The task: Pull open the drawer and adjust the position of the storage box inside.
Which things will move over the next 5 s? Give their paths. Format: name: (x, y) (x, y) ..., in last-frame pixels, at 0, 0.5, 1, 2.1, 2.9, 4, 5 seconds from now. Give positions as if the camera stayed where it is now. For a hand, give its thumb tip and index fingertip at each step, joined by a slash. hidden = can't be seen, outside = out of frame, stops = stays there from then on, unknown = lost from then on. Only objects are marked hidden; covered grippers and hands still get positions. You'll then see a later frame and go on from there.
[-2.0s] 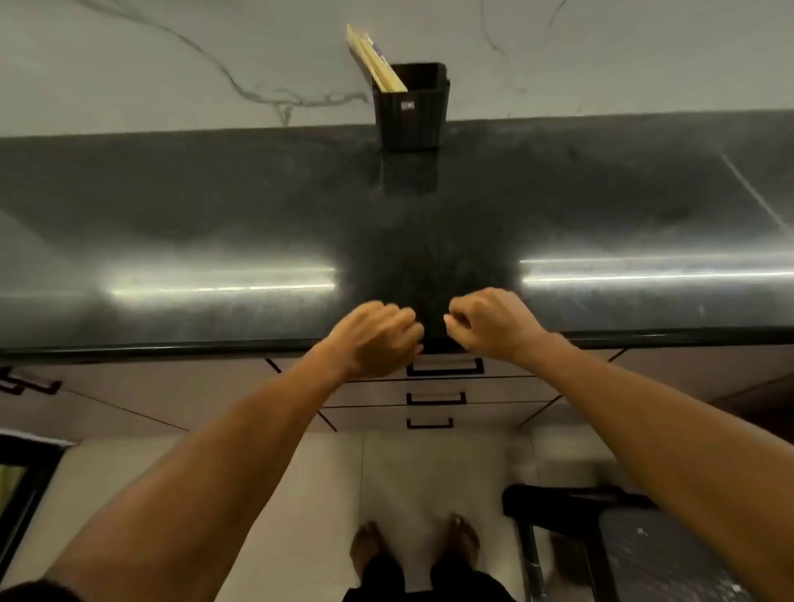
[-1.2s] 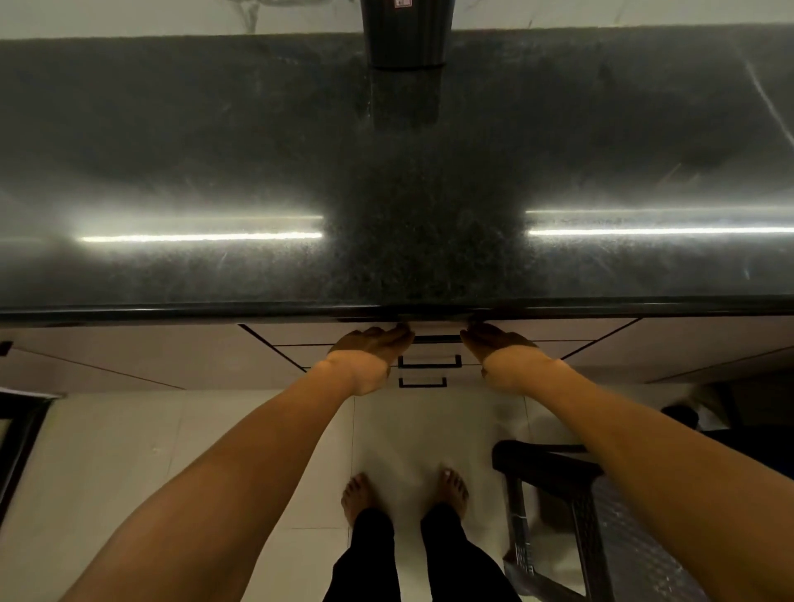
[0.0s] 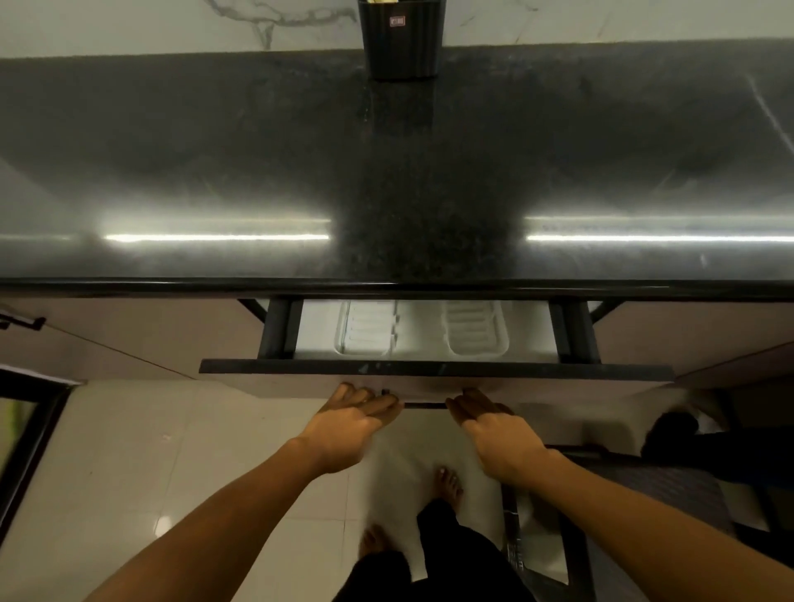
wide drawer with black handle: (432, 354) (425, 389) (424, 411) (426, 396) stops
white slotted storage tray with green mark: (367, 329) (367, 329) (367, 329) (369, 382) (385, 393) (395, 400) (396, 408)
white slotted storage tray: (474, 329) (474, 329) (474, 329) (473, 382) (465, 390) (462, 398) (463, 407)
left hand: (361, 436)/(391, 411) (356, 533)/(393, 495) outside/(386, 579) (340, 393)/(323, 381) (349, 421)/(353, 411) (361, 431)/(366, 411) (366, 434)/(367, 415)
right hand: (476, 438)/(448, 392) (480, 541)/(450, 483) outside/(451, 546) (497, 411)/(506, 396) (499, 449)/(490, 435) (495, 453)/(486, 438) (494, 459)/(489, 446)

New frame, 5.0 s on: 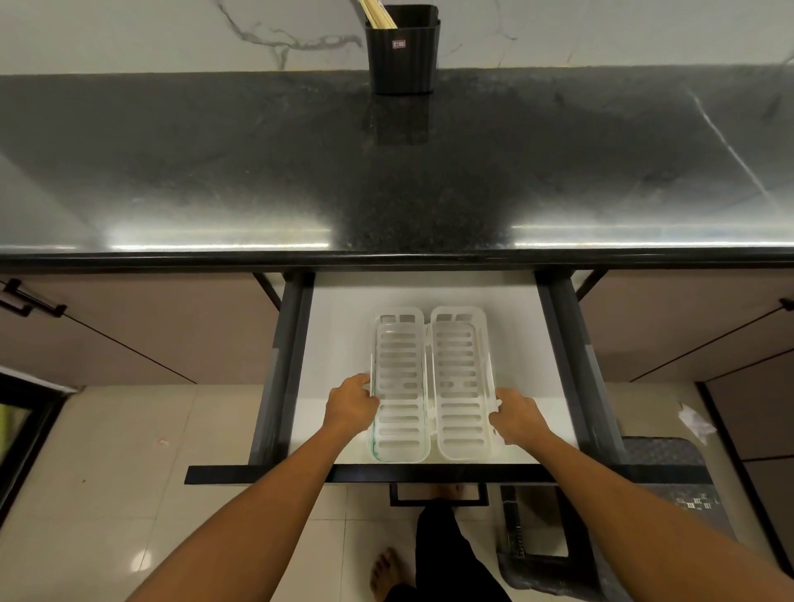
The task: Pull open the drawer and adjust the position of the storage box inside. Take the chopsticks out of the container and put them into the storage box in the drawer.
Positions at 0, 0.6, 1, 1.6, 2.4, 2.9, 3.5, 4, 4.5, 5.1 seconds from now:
white slotted storage tray with green mark: (401, 386) (399, 361) stops
white slotted storage tray: (463, 385) (461, 361) stops
black plastic container: (402, 51) (402, 51) (402, 51) (402, 51) (405, 41) (413, 67) (434, 161) (436, 180) (432, 156) (432, 156)
bundle of blue-patterned wooden chopsticks: (381, 15) (381, 15) (381, 15) (381, 15) (381, 15) (394, 46) (408, 132) (411, 153) (410, 151) (398, 147)
left hand: (378, 395)/(378, 380) (365, 311)/(352, 304) (340, 145)/(348, 157) (357, 8)/(371, 17) (371, 21)/(382, 23) (379, 61)/(396, 47) (382, 159)/(406, 145) (380, 182)/(410, 180) (350, 144)/(346, 145) (327, 144)/(318, 140)
right hand: (495, 414)/(490, 406) (473, 318)/(490, 308) (469, 162)/(483, 166) (446, 23)/(460, 29) (428, 11)/(436, 27) (449, 50)/(456, 60) (483, 144)/(486, 152) (491, 164)/(494, 170) (473, 118)/(486, 100) (401, 178)/(408, 158)

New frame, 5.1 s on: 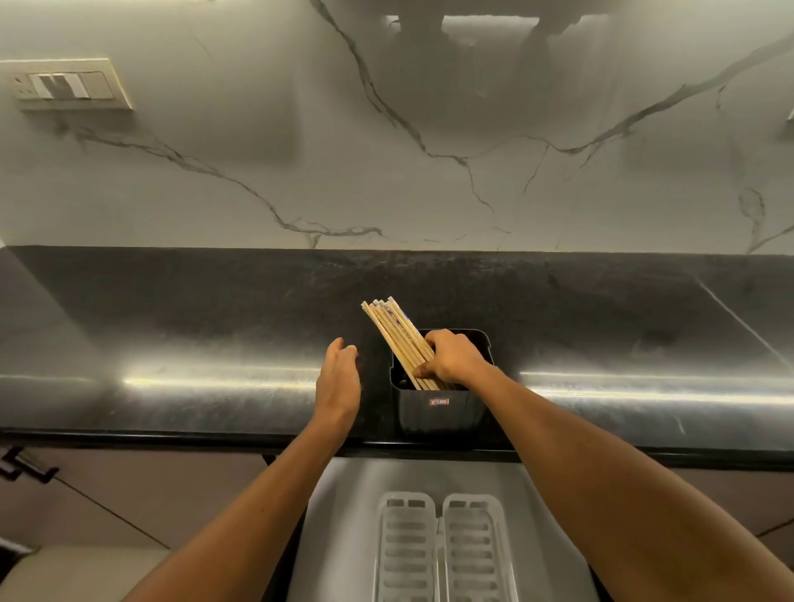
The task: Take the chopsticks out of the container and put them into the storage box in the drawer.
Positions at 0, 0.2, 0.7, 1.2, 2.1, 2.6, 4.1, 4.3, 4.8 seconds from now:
bundle of blue-patterned wooden chopsticks: (412, 345) (418, 341) (429, 336) (464, 272) (450, 310) (451, 311) (436, 279) (436, 285) (452, 294)
left hand: (348, 347)/(339, 336) (352, 344)/(342, 333) (383, 357)/(378, 353) (373, 304)/(360, 283) (457, 342)/(466, 339) (461, 343)/(472, 341) (450, 304)/(462, 302) (445, 309)/(454, 304) (460, 329)/(466, 323)
right hand: (413, 372)/(420, 350) (418, 366)/(421, 345) (426, 349)/(430, 341) (447, 260)/(449, 264) (433, 283)/(426, 282) (436, 285)/(425, 282) (466, 341)/(471, 343) (458, 357)/(463, 357) (486, 276)/(484, 274)

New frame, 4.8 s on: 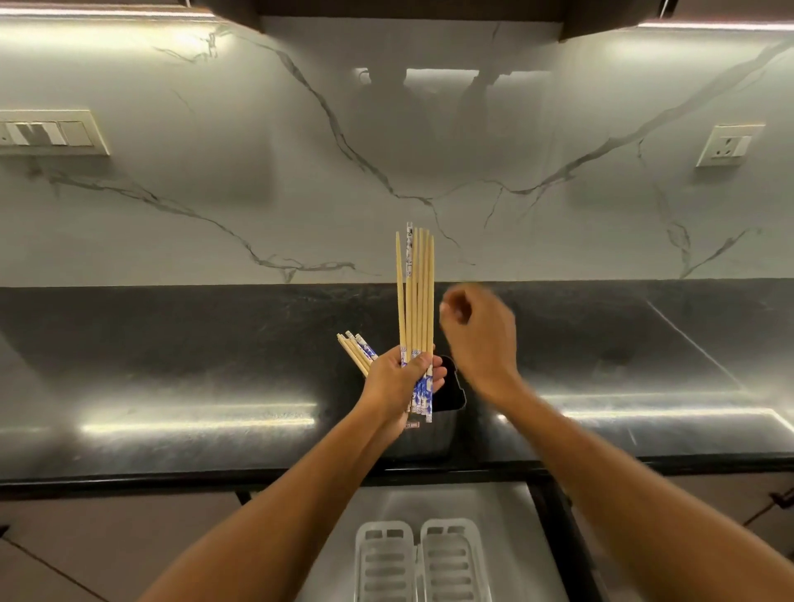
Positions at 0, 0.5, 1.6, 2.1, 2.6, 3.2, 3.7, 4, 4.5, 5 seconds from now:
bundle of blue-patterned wooden chopsticks: (417, 323) (416, 338) (390, 303) (456, 317) (531, 335) (529, 369) (515, 375) (501, 416) (452, 589) outside
left hand: (426, 354)/(431, 349) (421, 374)/(421, 365) (399, 323)/(410, 314) (457, 349)/(468, 348) (531, 369)/(542, 368) (515, 408)/(525, 423) (488, 404)/(503, 422) (503, 475)/(510, 482) outside outside
right hand: (445, 305)/(443, 304) (416, 232)/(419, 240) (410, 370)/(409, 373) (436, 278)/(445, 277) (513, 303)/(507, 313) (509, 367)/(505, 371) (497, 375)/(491, 382) (486, 417)/(479, 426) (446, 581)/(438, 595) outside

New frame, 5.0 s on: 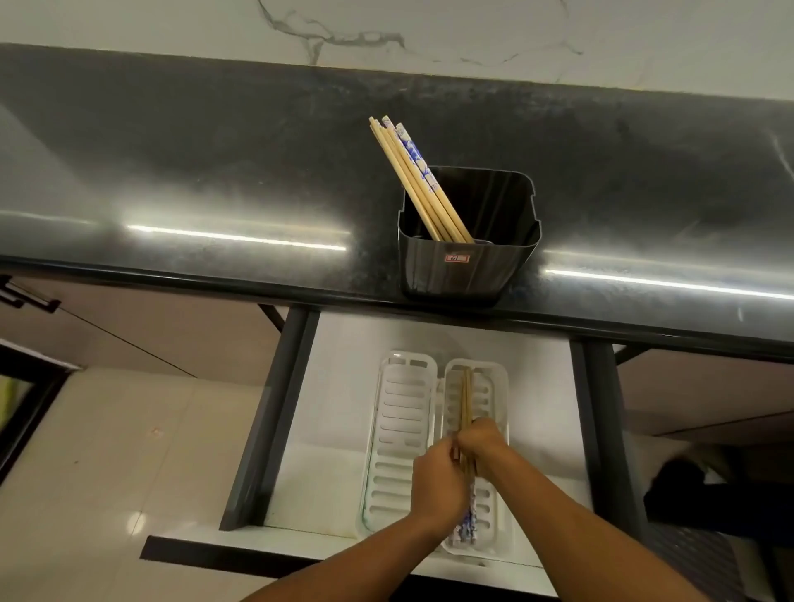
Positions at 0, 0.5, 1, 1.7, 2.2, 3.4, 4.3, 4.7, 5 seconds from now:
bundle of blue-patterned wooden chopsticks: (466, 456) (454, 395) stops
small bundle of blue-patterned wooden chopsticks: (433, 185) (433, 185) (433, 185) (439, 184) (469, 155) (435, 88) (440, 55) (442, 9) outside
left hand: (449, 451)/(474, 458) (419, 383)/(441, 374) (363, 179)/(373, 169) (400, 153)/(410, 153) (396, 144)/(391, 140) (438, 136)/(462, 156) (378, 98)/(424, 113) (425, 90)/(458, 95) (397, 105)/(417, 91)
right hand: (458, 441)/(453, 442) (471, 418)/(464, 428) (452, 174)/(444, 178) (423, 187)/(430, 184) (454, 131)/(458, 125) (472, 58)/outside (524, 51)/(516, 57) (426, 86)/(421, 106) (426, 76)/(416, 90)

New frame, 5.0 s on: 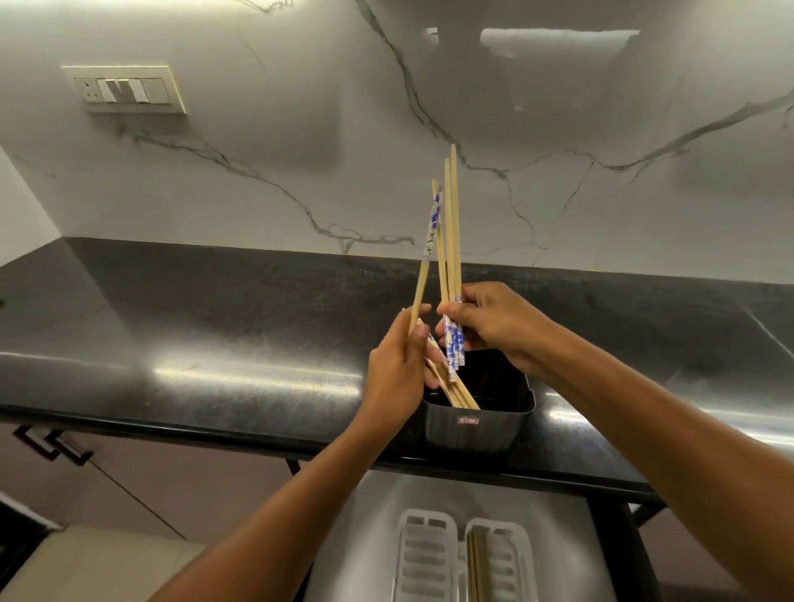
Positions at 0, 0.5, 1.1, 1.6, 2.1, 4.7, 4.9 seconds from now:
small bundle of blue-patterned wooden chopsticks: (452, 263) (449, 314) (440, 330) (430, 332) (385, 340) outside outside
left hand: (423, 322)/(435, 310) (376, 293)/(384, 289) (398, 282)/(397, 276) (377, 284)/(394, 244) (396, 328)/(402, 318) outside (409, 543)/(419, 544)
right hand: (441, 304)/(435, 311) (453, 333)/(436, 347) (448, 357)/(429, 373) (422, 354)/(412, 368) (365, 383)/(360, 389) outside outside

